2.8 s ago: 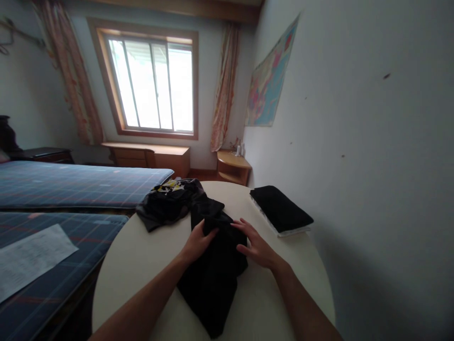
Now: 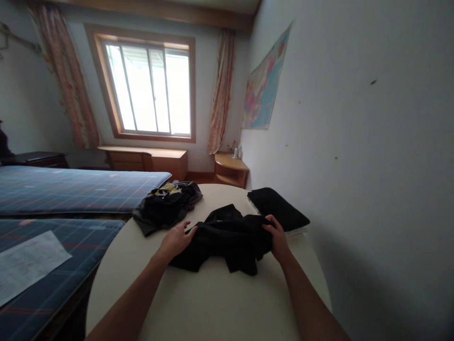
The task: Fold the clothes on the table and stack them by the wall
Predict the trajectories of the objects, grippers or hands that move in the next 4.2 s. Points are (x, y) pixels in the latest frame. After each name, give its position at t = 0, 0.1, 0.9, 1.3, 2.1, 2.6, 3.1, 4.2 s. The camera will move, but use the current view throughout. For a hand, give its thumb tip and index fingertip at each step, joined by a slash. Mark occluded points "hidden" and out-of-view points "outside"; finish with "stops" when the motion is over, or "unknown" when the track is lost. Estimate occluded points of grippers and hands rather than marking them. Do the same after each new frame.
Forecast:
black Nike T-shirt: (226, 240) (226, 241) (222, 255) (223, 249) (221, 246) (217, 244) (225, 239) (221, 237)
left hand: (195, 227)/(191, 222) (197, 235)/(191, 223) (198, 226)/(200, 220) (206, 249)/(203, 221) (200, 229)/(198, 224) (185, 236)/(193, 229) (169, 213)/(172, 206) (180, 218)/(181, 214)
right hand: (263, 225)/(266, 223) (266, 223)/(263, 215) (245, 240)/(243, 234) (240, 239)/(241, 224) (245, 227)/(251, 211) (241, 237)/(238, 237) (267, 223)/(263, 219) (249, 227)/(246, 222)

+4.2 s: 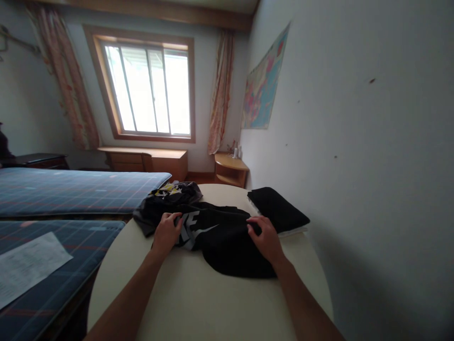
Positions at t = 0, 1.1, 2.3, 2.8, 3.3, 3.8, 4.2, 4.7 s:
black Nike T-shirt: (221, 237) (216, 236) (218, 234) (221, 226) (220, 231) (220, 232) (218, 233) (215, 225)
left hand: (181, 219)/(181, 214) (179, 225)/(174, 212) (189, 225)/(195, 217) (228, 248)/(235, 243) (204, 221)/(205, 226) (210, 231)/(214, 222) (201, 221)/(199, 220) (192, 211)/(191, 214)
right hand: (249, 227)/(246, 222) (237, 250)/(228, 242) (229, 248)/(222, 242) (237, 240)/(232, 234) (227, 245)/(228, 228) (230, 239)/(231, 230) (228, 244)/(226, 239) (232, 229)/(232, 229)

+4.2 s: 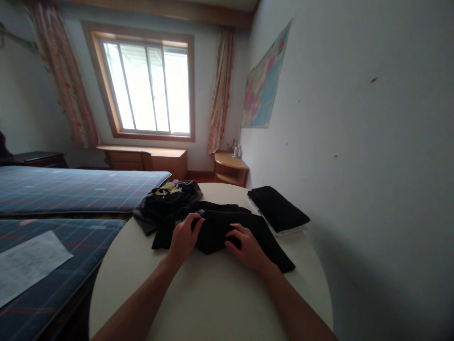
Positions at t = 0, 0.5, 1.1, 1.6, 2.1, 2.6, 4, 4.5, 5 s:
black Nike T-shirt: (219, 231) (216, 224) (221, 249) (219, 294) (215, 295) (211, 288) (213, 272) stops
left hand: (201, 219)/(200, 219) (193, 210)/(192, 212) (184, 252)/(179, 254) (199, 289)/(211, 256) (200, 249)/(203, 230) (178, 236)/(177, 229) (213, 233)/(211, 220) (216, 234)/(215, 223) (217, 236)/(216, 222)
right hand: (229, 242)/(226, 237) (233, 227)/(233, 227) (266, 287)/(253, 285) (270, 326)/(253, 282) (254, 276)/(247, 251) (245, 245)/(247, 233) (233, 235)/(235, 232) (261, 206)/(258, 208) (232, 235)/(234, 224)

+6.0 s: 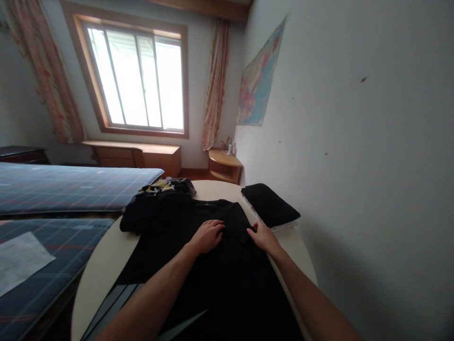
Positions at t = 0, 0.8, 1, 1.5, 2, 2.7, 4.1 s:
black Nike T-shirt: (202, 273) (200, 269) (200, 271) (192, 270) (204, 257) (211, 257) (207, 273)
left hand: (221, 234)/(226, 228) (221, 226)/(221, 218) (220, 219)/(219, 217) (211, 226)/(211, 216) (215, 212)/(214, 207) (220, 213)/(219, 211) (220, 238)/(218, 224)
right hand: (249, 228)/(252, 228) (236, 266)/(236, 259) (234, 266)/(233, 259) (209, 280)/(202, 257) (219, 257)/(216, 235) (236, 258)/(231, 239) (276, 311)/(267, 289)

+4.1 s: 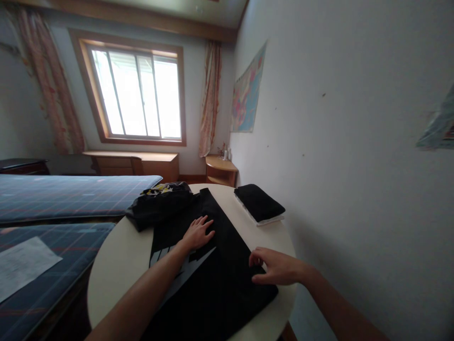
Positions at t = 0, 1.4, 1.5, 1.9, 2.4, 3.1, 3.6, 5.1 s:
black Nike T-shirt: (202, 260) (206, 257) (209, 258) (206, 257) (206, 257) (210, 258) (210, 257) (210, 253)
left hand: (214, 232)/(213, 221) (231, 252)/(234, 244) (217, 238)/(219, 232) (168, 217)/(163, 208) (168, 210)/(166, 199) (193, 220)/(206, 208) (183, 230)/(188, 224) (181, 226)/(180, 224)
right hand: (258, 282)/(252, 268) (223, 224)/(222, 219) (222, 225)/(224, 219) (222, 226)/(224, 220) (222, 226)/(224, 220) (222, 227)/(224, 219) (211, 220)/(213, 214) (188, 214)/(190, 207)

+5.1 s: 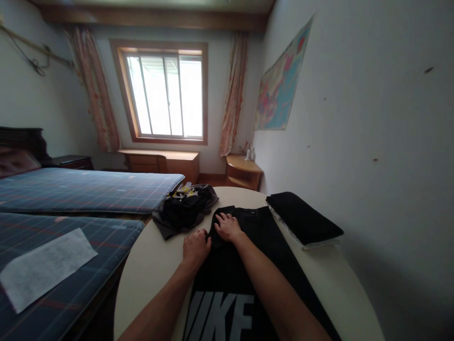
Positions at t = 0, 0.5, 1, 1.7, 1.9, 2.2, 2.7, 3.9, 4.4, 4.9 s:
black Nike T-shirt: (241, 277) (241, 275) (240, 277) (260, 282) (259, 282) (258, 283) (246, 264) (254, 274) (252, 269) (250, 268)
left hand: (209, 238)/(206, 236) (208, 236)/(204, 238) (213, 237)/(212, 234) (244, 261)/(246, 239) (250, 271)/(249, 249) (246, 267)/(245, 248) (229, 248)/(227, 241) (244, 278)/(244, 272) (244, 289)/(245, 280) (243, 303)/(246, 285)
right hand: (214, 224)/(216, 215) (217, 222)/(218, 216) (210, 224)/(219, 217) (250, 231)/(243, 218) (251, 234)/(247, 227) (246, 249)/(246, 236) (239, 222)/(240, 214) (256, 260)/(249, 248) (247, 236)/(244, 227) (242, 227)/(243, 217)

